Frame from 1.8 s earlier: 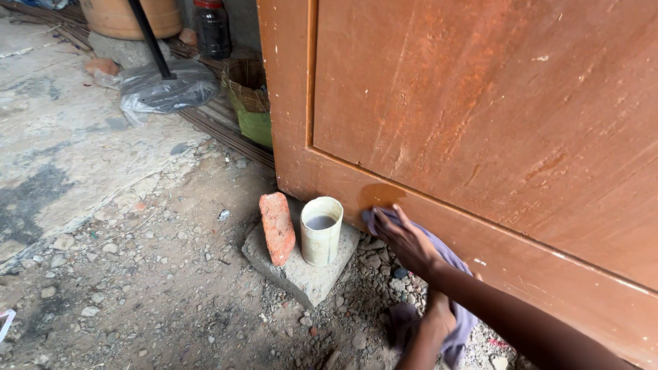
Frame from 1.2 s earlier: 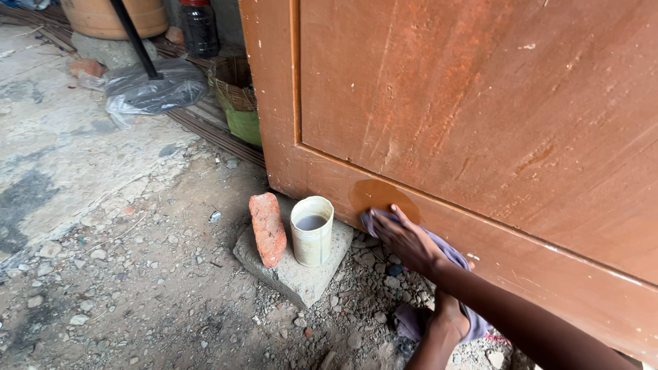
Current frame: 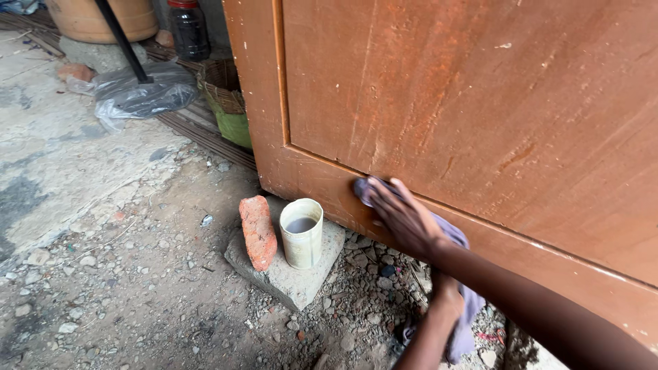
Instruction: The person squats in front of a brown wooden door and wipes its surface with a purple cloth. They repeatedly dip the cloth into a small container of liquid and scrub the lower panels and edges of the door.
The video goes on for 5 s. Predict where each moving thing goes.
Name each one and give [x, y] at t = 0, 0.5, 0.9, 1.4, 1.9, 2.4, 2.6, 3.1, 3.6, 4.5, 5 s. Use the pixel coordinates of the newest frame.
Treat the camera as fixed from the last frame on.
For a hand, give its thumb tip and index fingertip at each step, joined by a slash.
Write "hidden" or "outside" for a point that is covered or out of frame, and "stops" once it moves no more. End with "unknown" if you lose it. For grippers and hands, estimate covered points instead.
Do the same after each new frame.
purple cloth: [452, 252] [443, 253] [403, 268] [386, 258] [373, 250] [363, 251] [366, 248] [366, 262] [363, 253] [361, 258] [380, 270]
left hand: [447, 251]/[453, 250] [437, 260]/[447, 258] [373, 236]/[382, 231] [369, 240]/[383, 236] [367, 243]/[383, 239] [365, 245]/[383, 241] [368, 245]/[387, 241] [360, 248]/[381, 243] [360, 252]/[382, 247] stops
right hand: [377, 224]/[369, 191] [373, 237]/[361, 206] [333, 202]/[315, 172] [310, 198]/[290, 159] [329, 208]/[305, 180] [279, 190]/[251, 173] [305, 204]/[281, 191] [257, 189]/[231, 168] [288, 207]/[270, 197] [290, 214]/[271, 197] [368, 247]/[339, 227]

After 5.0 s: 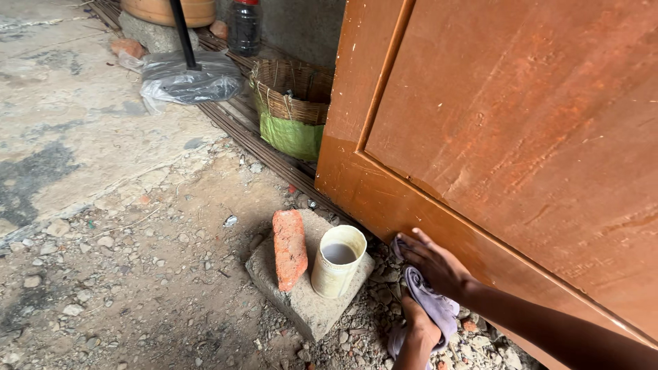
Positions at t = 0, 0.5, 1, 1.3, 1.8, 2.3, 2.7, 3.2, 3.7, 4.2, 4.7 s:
purple cloth: [429, 300] [435, 301] [455, 299] [455, 307] [502, 337] [473, 336] [499, 351] [471, 346] [490, 359] [519, 366] [499, 360]
left hand: [407, 277]/[435, 276] [406, 278]/[435, 275] [422, 286]/[454, 284] [426, 286]/[452, 277] [429, 287]/[447, 289] [426, 286]/[448, 290] [427, 288]/[450, 288] [420, 288]/[445, 289] [429, 292]/[454, 295] [521, 343]/[527, 346] [479, 340]/[470, 328]
right hand: [421, 273]/[394, 246] [406, 252]/[387, 227] [487, 290]/[474, 252] [441, 248]/[429, 216] [571, 350]/[555, 308] [461, 300]/[442, 269] [526, 330]/[503, 296] [447, 296]/[423, 263] [524, 338]/[498, 306] [577, 330]/[560, 322] [654, 356]/[640, 343]

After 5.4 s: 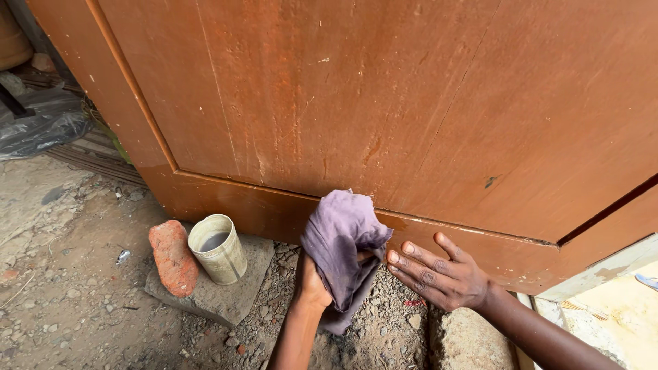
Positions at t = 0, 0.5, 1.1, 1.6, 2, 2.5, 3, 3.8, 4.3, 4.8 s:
purple cloth: [344, 247] [357, 251] [368, 267] [396, 277] [387, 271] [379, 250] [373, 244] [376, 249] [377, 243] [370, 247]
left hand: [313, 234]/[343, 225] [319, 241]/[351, 230] [333, 245]/[333, 227] [344, 255]/[341, 235] [334, 232]/[337, 229] [367, 234]/[356, 217] [354, 228]/[352, 216] [374, 237]/[357, 221] [365, 232]/[357, 213] [347, 226]/[342, 213]
right hand: [410, 277]/[393, 267] [407, 274]/[391, 263] [411, 236]/[418, 230] [417, 230]/[420, 233] [415, 230]/[415, 218] [435, 237]/[419, 212] [431, 232]/[418, 205] [429, 229]/[416, 203] [431, 231]/[417, 203] [423, 232]/[417, 204]

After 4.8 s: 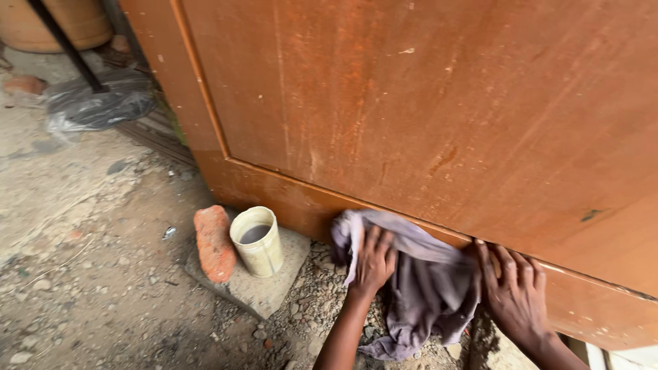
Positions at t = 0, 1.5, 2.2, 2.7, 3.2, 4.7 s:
right hand: [483, 275]/[482, 242] [463, 276]/[464, 239] [457, 270]/[468, 237] [460, 267]/[473, 234] [463, 272]/[477, 239] [463, 273]/[479, 235]

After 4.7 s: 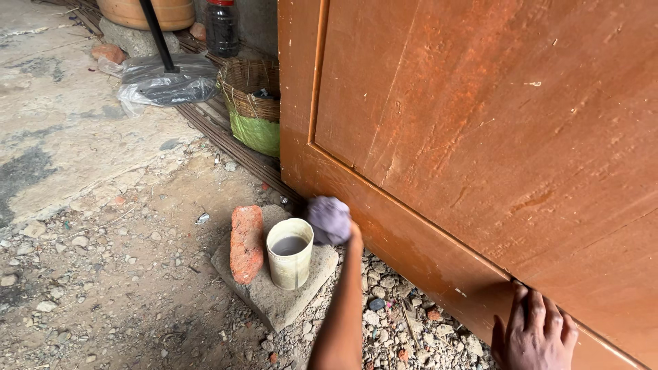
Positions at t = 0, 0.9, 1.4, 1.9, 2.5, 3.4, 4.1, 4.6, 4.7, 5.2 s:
right hand: [497, 317]/[522, 282] [498, 318]/[520, 284] [499, 314]/[522, 281] [502, 313]/[521, 281] [507, 311]/[520, 280] [500, 357]/[504, 342] [581, 367]/[594, 340] [555, 360]/[592, 344] [506, 368]/[538, 345] outside

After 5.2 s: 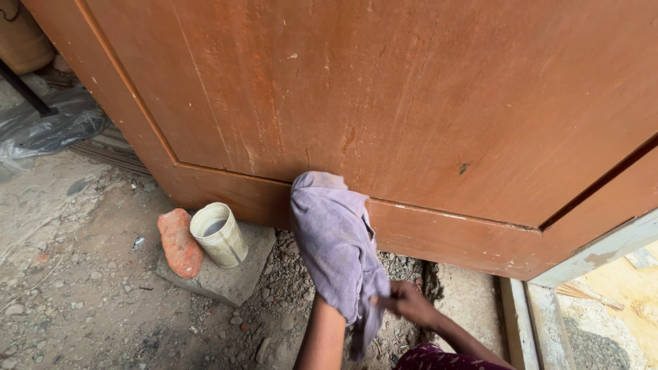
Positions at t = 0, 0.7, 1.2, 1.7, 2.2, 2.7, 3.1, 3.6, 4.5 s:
purple cloth: [337, 247] [372, 242] [412, 234] [361, 239] [413, 241] [430, 258] [400, 240] [410, 242] [404, 252]
right hand: [380, 299]/[376, 295] [423, 239]/[432, 213] [428, 236]/[434, 209] [421, 236]/[432, 211] [440, 240]/[435, 215] [493, 261]/[512, 235] [430, 260]/[425, 228] [435, 262]/[448, 234] [463, 266]/[469, 256]

